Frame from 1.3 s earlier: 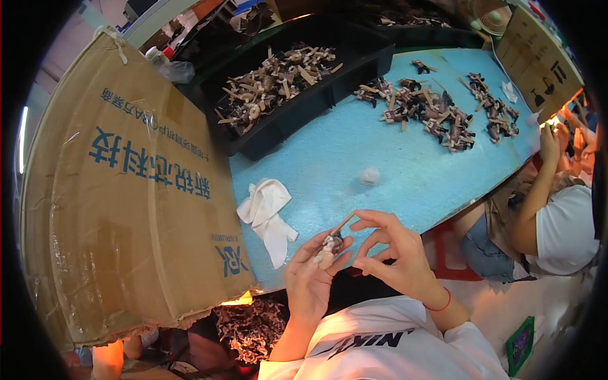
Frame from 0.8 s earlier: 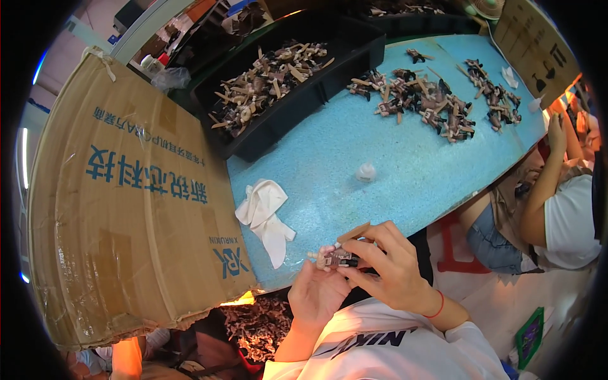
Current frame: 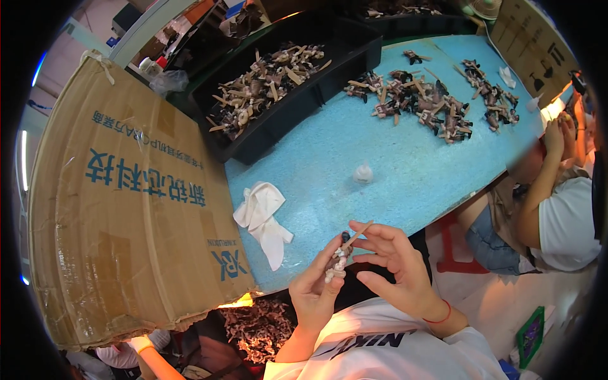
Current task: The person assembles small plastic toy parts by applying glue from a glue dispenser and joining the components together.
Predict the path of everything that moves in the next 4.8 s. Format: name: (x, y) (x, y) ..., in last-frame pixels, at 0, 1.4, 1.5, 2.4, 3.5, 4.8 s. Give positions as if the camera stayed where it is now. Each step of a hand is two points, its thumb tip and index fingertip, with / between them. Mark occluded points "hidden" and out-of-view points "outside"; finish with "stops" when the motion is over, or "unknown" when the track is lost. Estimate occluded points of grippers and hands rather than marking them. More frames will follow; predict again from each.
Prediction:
toy figurine with tan sword: (339, 260) (338, 262) (338, 263) (360, 249) (351, 261) (332, 256)
left hand: (342, 278)/(334, 240) (342, 272)/(334, 247) (343, 272)/(335, 248) (362, 262)/(356, 235) (351, 276)/(347, 248) (296, 261)/(328, 232)
right hand: (360, 279)/(366, 232) (348, 274)/(359, 206) (349, 276)/(361, 207) (373, 256)/(374, 197) (362, 273)/(376, 205) (384, 262)/(377, 237)

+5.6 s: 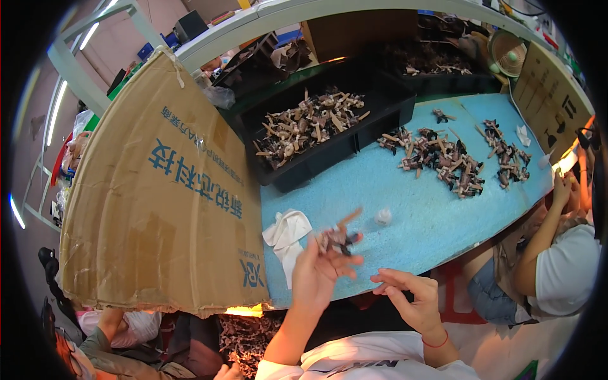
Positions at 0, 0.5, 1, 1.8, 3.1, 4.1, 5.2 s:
left hand: (306, 237)/(339, 232) (318, 161)/(322, 154) (323, 310)/(329, 302) (207, 257)/(201, 252) (235, 240)/(225, 237) (234, 222)/(233, 214) (271, 321)/(270, 320)
right hand: (386, 290)/(381, 272) (393, 293)/(390, 277) (380, 290)/(377, 277) (374, 290)/(365, 283) (359, 294)/(349, 286) (358, 299)/(350, 292) (363, 295)/(356, 287)

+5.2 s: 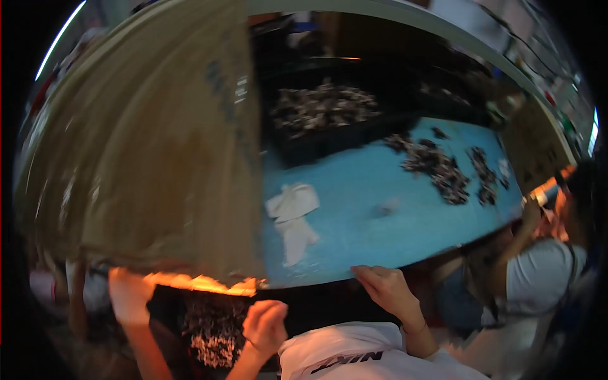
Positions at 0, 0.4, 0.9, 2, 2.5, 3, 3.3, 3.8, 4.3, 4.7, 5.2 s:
toy figurine with tan sword: hidden hidden (431, 175) (332, 272) (341, 267) (345, 261) (345, 261) (348, 265) (350, 267) stops
small white glue bottle: (388, 207) (388, 207) (388, 207) (388, 207) (388, 207) (411, 249) (423, 285) (418, 294) (416, 296) (416, 297) (421, 294)
left hand: (273, 299)/(275, 298) (355, 246)/(357, 242) (375, 259)/(381, 249) (333, 279)/(335, 265) (341, 275)/(344, 263) (347, 268)/(342, 253) (345, 269)/(340, 257) (345, 272)/(342, 259) (348, 274)/(345, 261) (350, 272)/(345, 259) (353, 279)/(344, 264)
right hand: (367, 279)/(362, 270) (432, 199)/(430, 189) (433, 181)/(432, 168) (396, 251)/(393, 241) (403, 221)/(412, 208) (400, 260)/(406, 247) (405, 296)/(419, 276) (400, 304)/(416, 285) (401, 307)/(415, 286) (401, 307)/(414, 287) (404, 305)/(419, 285)

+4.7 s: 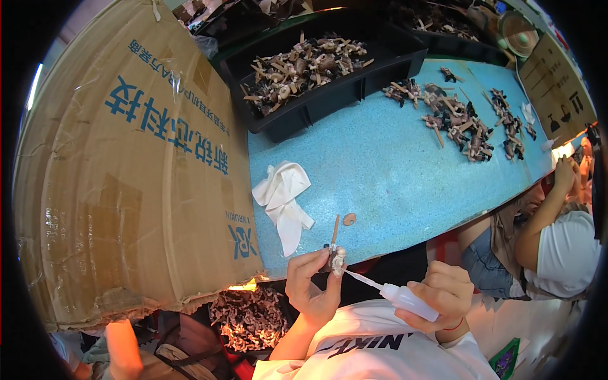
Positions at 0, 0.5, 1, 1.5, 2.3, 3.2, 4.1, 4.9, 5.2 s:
toy figurine with tan sword: (336, 260) (337, 264) (339, 265) (338, 265) (340, 265) (328, 259) (317, 257) (341, 259) (343, 260)
small white glue bottle: (409, 302) (417, 299) (411, 302) (415, 299) (409, 306) (452, 232) (395, 177) stops
small tan plastic disc: (349, 219) (349, 219) (349, 219) (349, 219) (349, 219) (349, 219) (346, 217) (362, 270) (349, 270)
left hand: (339, 264)/(326, 254) (345, 271)/(329, 258) (347, 272)/(331, 258) (345, 274)/(330, 260) (346, 276)/(334, 263) (328, 272)/(319, 255) (323, 265)/(309, 255) (339, 266)/(330, 257) (340, 266)/(331, 259)
right hand: (394, 310)/(410, 287) (399, 307)/(415, 285) (395, 311)/(413, 288) (397, 310)/(415, 286) (392, 316)/(408, 293) (434, 244)/(442, 224) (357, 223)/(348, 216) (373, 266)/(370, 252) (363, 268)/(357, 255)

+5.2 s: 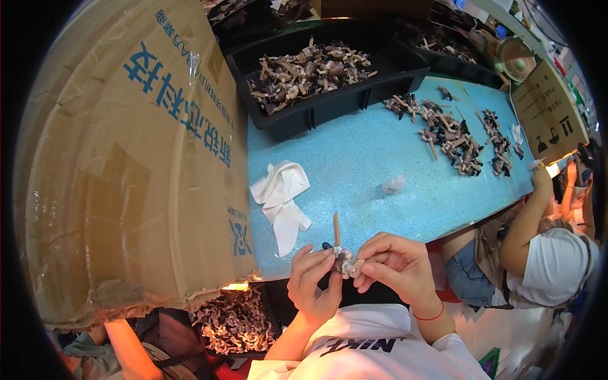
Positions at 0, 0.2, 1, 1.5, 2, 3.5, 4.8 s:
toy figurine with tan sword: (342, 261) (343, 262) (341, 256) (348, 263) (352, 265) (349, 257) (359, 268)
small tan plastic disc: (357, 268) (352, 266) (349, 261) (354, 271) (358, 272) (341, 253) (364, 276)
left hand: (338, 267)/(332, 259) (338, 267)/(332, 260) (334, 272)/(330, 249) (345, 280)/(340, 253) (351, 280)/(346, 254) (314, 257)/(344, 248) (368, 284)/(359, 248)
right hand: (366, 267)/(360, 255) (362, 264)/(359, 255) (357, 261)/(357, 253) (360, 270)/(358, 238) (359, 275)/(353, 222) (358, 276)/(361, 252) (368, 281)/(379, 232)

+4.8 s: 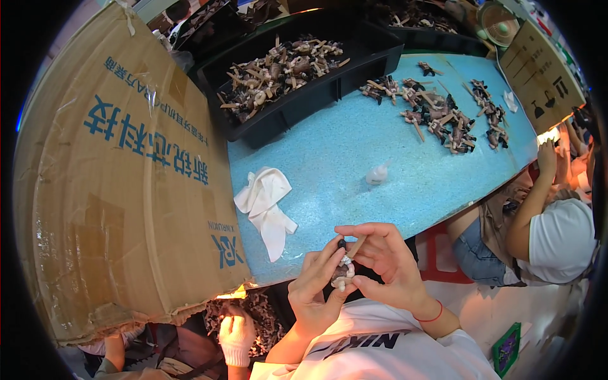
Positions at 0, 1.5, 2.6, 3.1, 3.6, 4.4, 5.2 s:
toy figurine with tan sword: (343, 270) (351, 265) (353, 264) (352, 267) (353, 270) (282, 70) hidden
small tan plastic disc: (342, 281) (350, 276) (349, 276) (345, 280) (334, 272) hidden hidden
left hand: (357, 285)/(342, 249) (356, 276)/(349, 249) (357, 275)/(349, 246) (363, 286)/(350, 246) (316, 284)/(361, 253) (280, 75)/(257, 65) (201, 276)/(200, 274)
right hand: (354, 283)/(359, 231) (362, 278)/(367, 230) (362, 280)/(369, 226) (362, 290)/(376, 224) (388, 288)/(423, 219) (394, 272)/(409, 228) (366, 267)/(357, 264)

